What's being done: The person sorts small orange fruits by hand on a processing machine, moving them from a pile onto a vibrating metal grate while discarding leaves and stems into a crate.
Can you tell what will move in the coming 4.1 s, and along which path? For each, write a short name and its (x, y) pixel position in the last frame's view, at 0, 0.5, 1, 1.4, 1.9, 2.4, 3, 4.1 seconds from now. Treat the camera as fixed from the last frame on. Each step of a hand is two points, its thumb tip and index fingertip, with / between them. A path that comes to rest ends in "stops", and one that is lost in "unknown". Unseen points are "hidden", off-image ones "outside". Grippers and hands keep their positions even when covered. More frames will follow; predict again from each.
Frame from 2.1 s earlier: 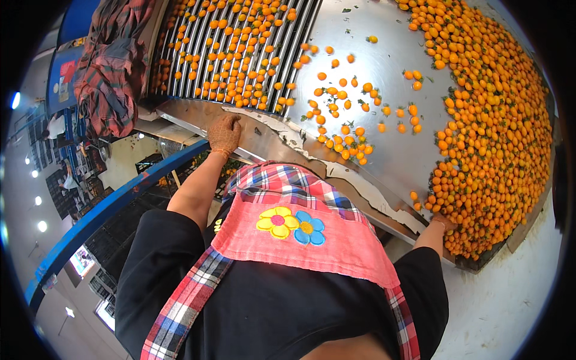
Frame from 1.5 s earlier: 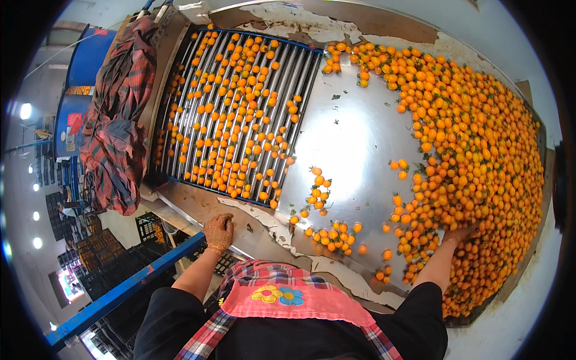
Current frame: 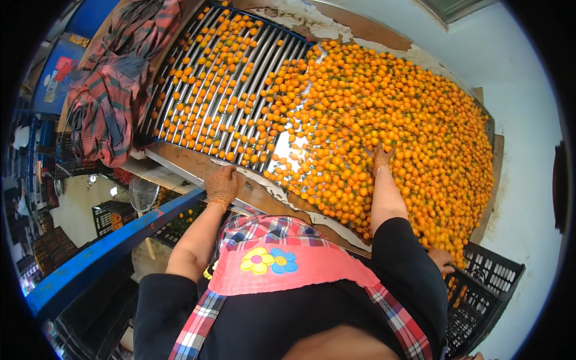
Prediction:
left hand: (234, 173)/(233, 170) (237, 172)/(235, 169) (245, 171)/(242, 169) (272, 152)/(271, 146) (271, 92)/(276, 82) (286, 79)/(292, 71) (282, 108)/(284, 96) (245, 154)/(243, 136)
right hand: (371, 141)/(383, 141) (342, 189)/(352, 191) (334, 213)/(339, 210) (334, 223)/(337, 222) (331, 233)/(332, 232) (330, 234)/(331, 234) (330, 235)/(331, 236) (333, 231)/(334, 231)

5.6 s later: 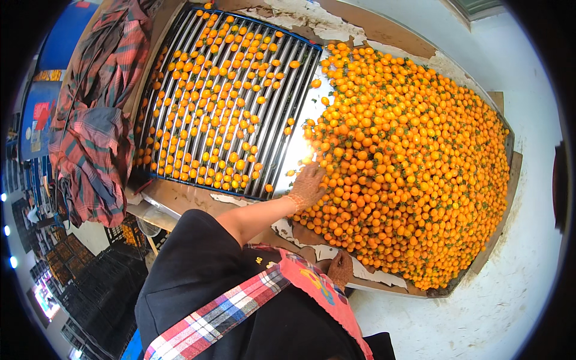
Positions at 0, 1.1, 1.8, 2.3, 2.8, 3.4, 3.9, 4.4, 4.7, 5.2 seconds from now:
left hand: (323, 186)/(323, 166) (308, 171)/(305, 164) (279, 170)/(281, 158) (275, 210)/(276, 196) (252, 193)/(257, 185) (259, 98)/(253, 81) (266, 71)/(256, 57) (257, 115)/(254, 96) (256, 159)/(256, 138) (300, 229)/(300, 219)

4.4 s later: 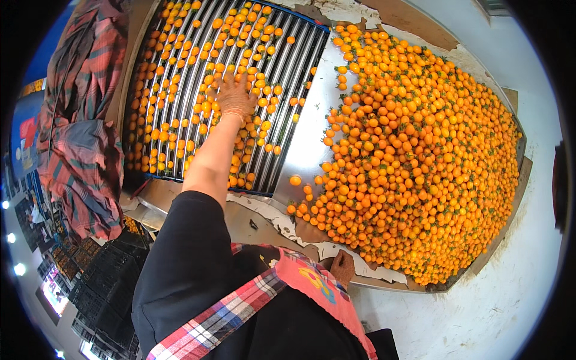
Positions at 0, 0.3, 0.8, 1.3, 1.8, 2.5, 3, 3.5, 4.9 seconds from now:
left hand: (257, 103)/(254, 83) (257, 151)/(257, 127) (303, 223)/(304, 211) (333, 156)/(330, 133) (333, 142)/(341, 129) (343, 138)/(334, 121) (340, 136)/(330, 119) unknown

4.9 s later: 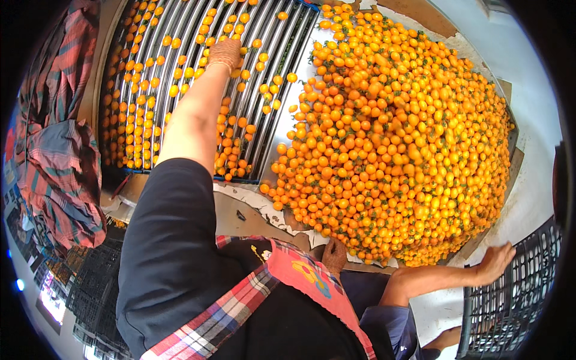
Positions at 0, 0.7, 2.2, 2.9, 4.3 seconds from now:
pile of small orange fruits: (396, 144) (396, 144) (396, 144) (396, 144) (414, 134)
left hand: (237, 55)/(235, 48) (194, 149)/(182, 143) (235, 141)/(244, 123) (238, 191)/(240, 183) (220, 199)/(219, 192)
right hand: (331, 240)/(331, 240) (333, 237)/(334, 235) (331, 238)/(333, 236) (335, 230)/(333, 230) (281, 139)/(282, 137)

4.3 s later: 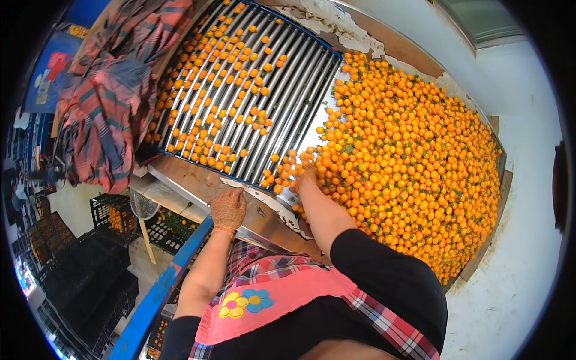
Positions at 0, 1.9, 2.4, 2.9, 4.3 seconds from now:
pile of small orange fruits: (409, 166) (405, 166) (400, 162) (401, 153) (405, 154)
right hand: (296, 161)/(297, 162) (290, 196)/(290, 188) (279, 185)/(278, 170) (272, 146)/(263, 135) (281, 112)/(293, 107)

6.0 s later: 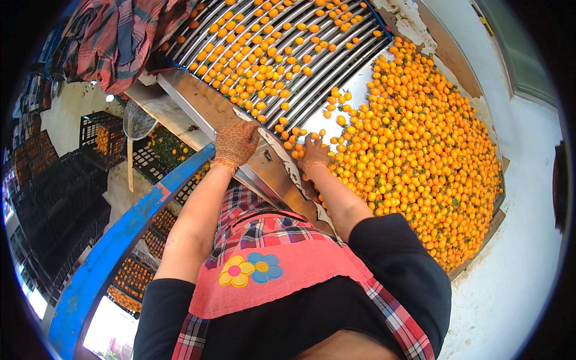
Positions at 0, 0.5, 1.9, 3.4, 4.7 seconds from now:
pile of small orange fruits: (421, 157) (427, 154) (430, 159) (425, 143) (425, 154)
right hand: (301, 164)/(310, 139) (324, 86)/(343, 72) (348, 93)/(358, 98) (270, 115)/(252, 101) (312, 133)/(316, 121)

